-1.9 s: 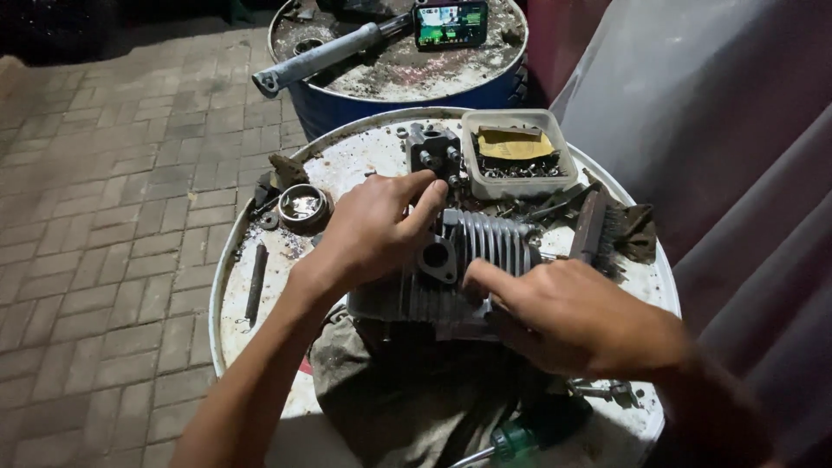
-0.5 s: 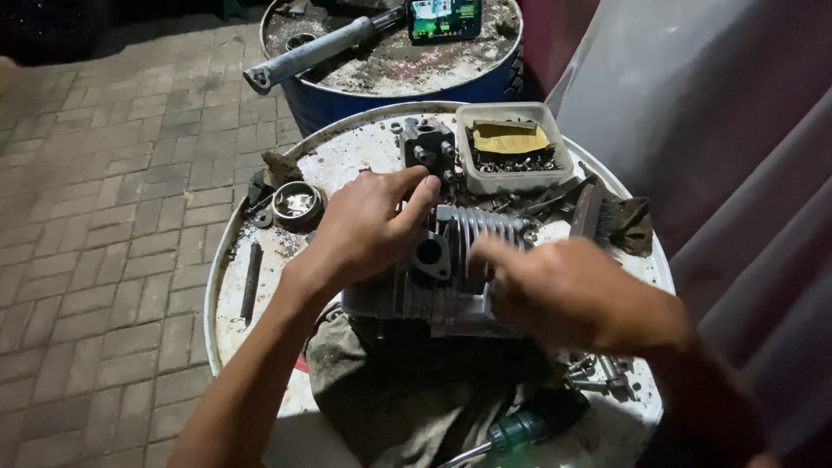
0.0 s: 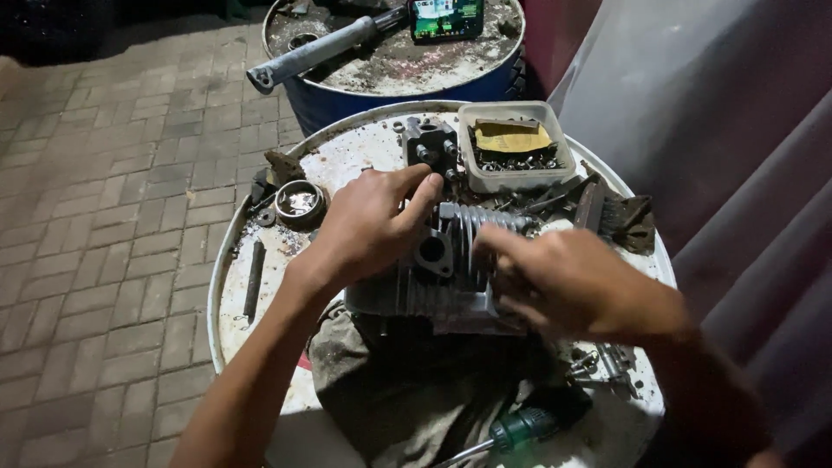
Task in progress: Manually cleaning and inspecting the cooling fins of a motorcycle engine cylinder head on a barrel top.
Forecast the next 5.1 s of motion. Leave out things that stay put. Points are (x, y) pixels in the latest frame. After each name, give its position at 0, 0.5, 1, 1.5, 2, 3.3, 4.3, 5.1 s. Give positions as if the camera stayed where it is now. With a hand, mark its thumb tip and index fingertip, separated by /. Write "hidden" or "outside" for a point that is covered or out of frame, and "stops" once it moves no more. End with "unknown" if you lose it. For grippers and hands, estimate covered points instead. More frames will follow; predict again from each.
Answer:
small dark piece of sandpaper: (481, 263) (472, 283) (473, 284) (473, 264) (476, 271) (512, 307) (505, 299) (491, 314)
right hand: (505, 299)/(487, 266) (483, 307)/(482, 285) (497, 321)/(482, 297) (492, 299)/(476, 270) (496, 298)/(475, 270) (524, 318)/(513, 312) (527, 322)/(510, 300) (501, 348)/(498, 343)

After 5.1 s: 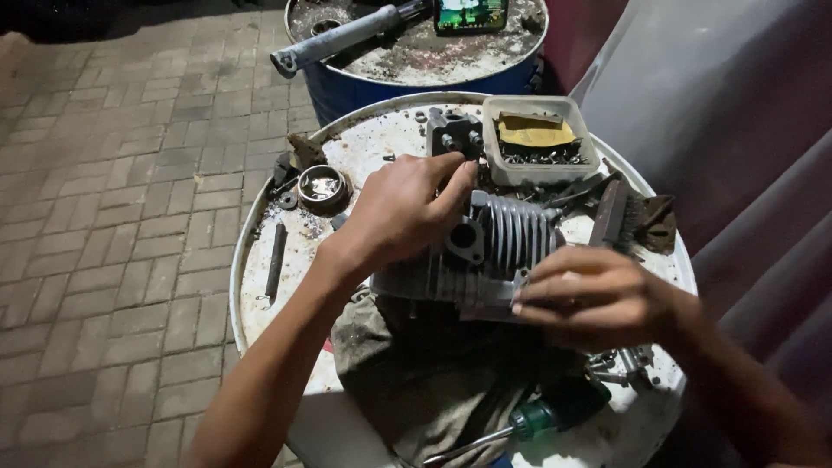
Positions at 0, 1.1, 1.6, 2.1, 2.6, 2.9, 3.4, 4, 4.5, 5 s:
small dark piece of sandpaper: (519, 300) (525, 291) (521, 298) (517, 306) (513, 313) (518, 309) (521, 281) (524, 292) (523, 301) (531, 291)
right hand: (528, 334)/(525, 329) (538, 313)/(525, 301) (526, 311)/(517, 309) (526, 332)/(511, 333) (530, 333)/(513, 336) (534, 330)/(517, 332) (531, 300)/(520, 291) (537, 306)/(524, 296) (539, 321)/(520, 317) (540, 303)/(524, 290)

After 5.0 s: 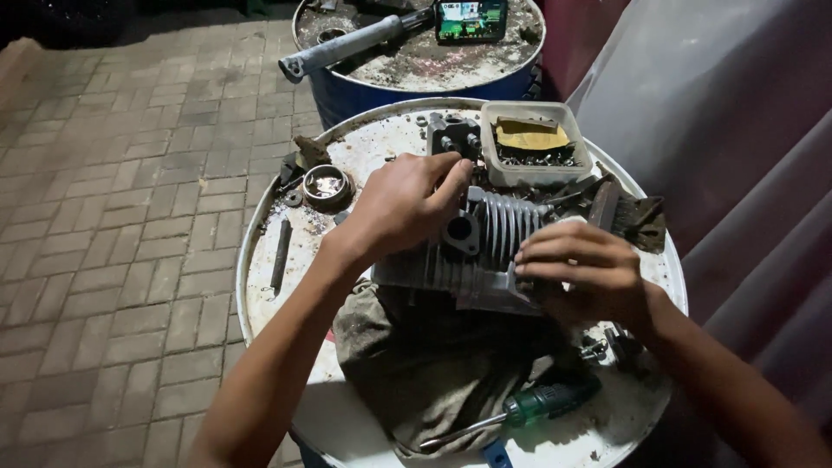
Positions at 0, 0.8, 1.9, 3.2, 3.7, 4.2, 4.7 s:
small dark piece of sandpaper: (523, 281) (511, 298) (524, 285) (520, 280) (520, 282) (516, 299) (521, 288)
right hand: (532, 293)/(516, 280) (524, 322)/(511, 316) (531, 294)/(516, 282) (530, 298)/(517, 287) (530, 291)/(516, 279) (529, 326)/(510, 316) (530, 304)/(515, 291)

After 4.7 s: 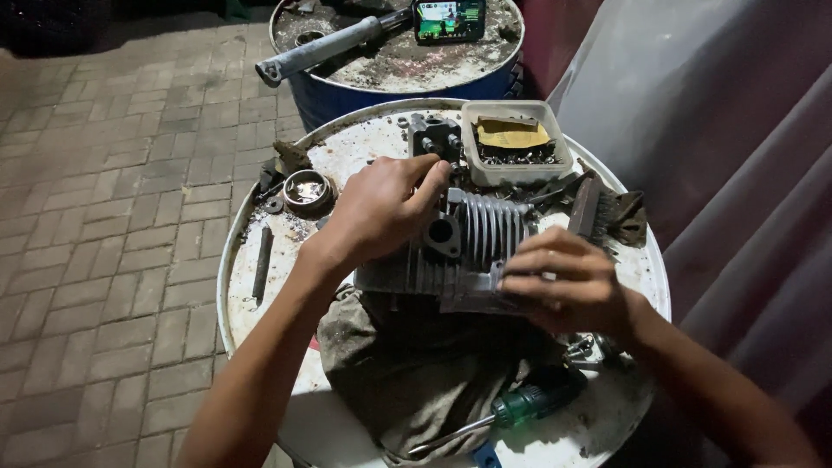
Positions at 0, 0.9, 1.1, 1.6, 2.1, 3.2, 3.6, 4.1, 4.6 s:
right hand: (513, 305)/(498, 292) (505, 297)/(497, 285) (510, 299)/(494, 287) (503, 314)/(488, 308) (498, 298)/(492, 297) (504, 304)/(492, 304) (505, 299)/(493, 296) (507, 309)/(494, 310) (514, 283)/(501, 279)

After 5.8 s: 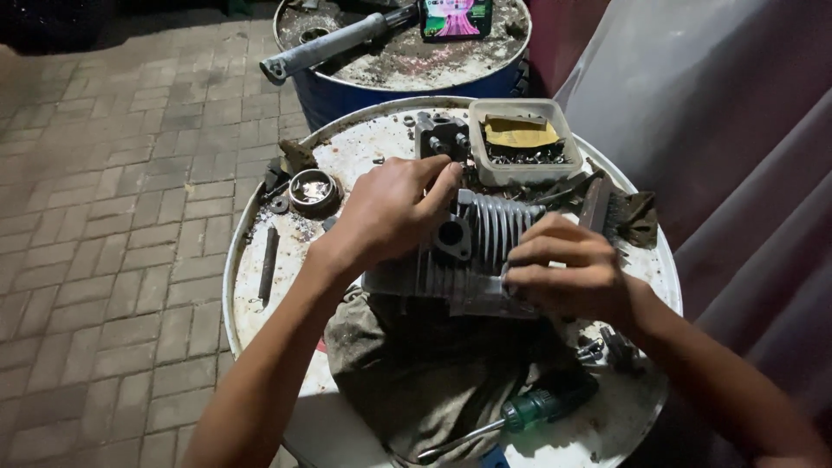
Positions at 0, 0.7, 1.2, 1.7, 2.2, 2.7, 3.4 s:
small dark piece of sandpaper: (510, 282) (506, 297) (550, 231) (545, 298) (516, 288) (514, 288) (505, 298)
right hand: (512, 285)/(503, 284) (508, 308)/(496, 314) (553, 218)/(547, 230) (537, 314)/(529, 284) (523, 309)/(511, 304) (521, 292)/(509, 293) (519, 320)/(512, 309)

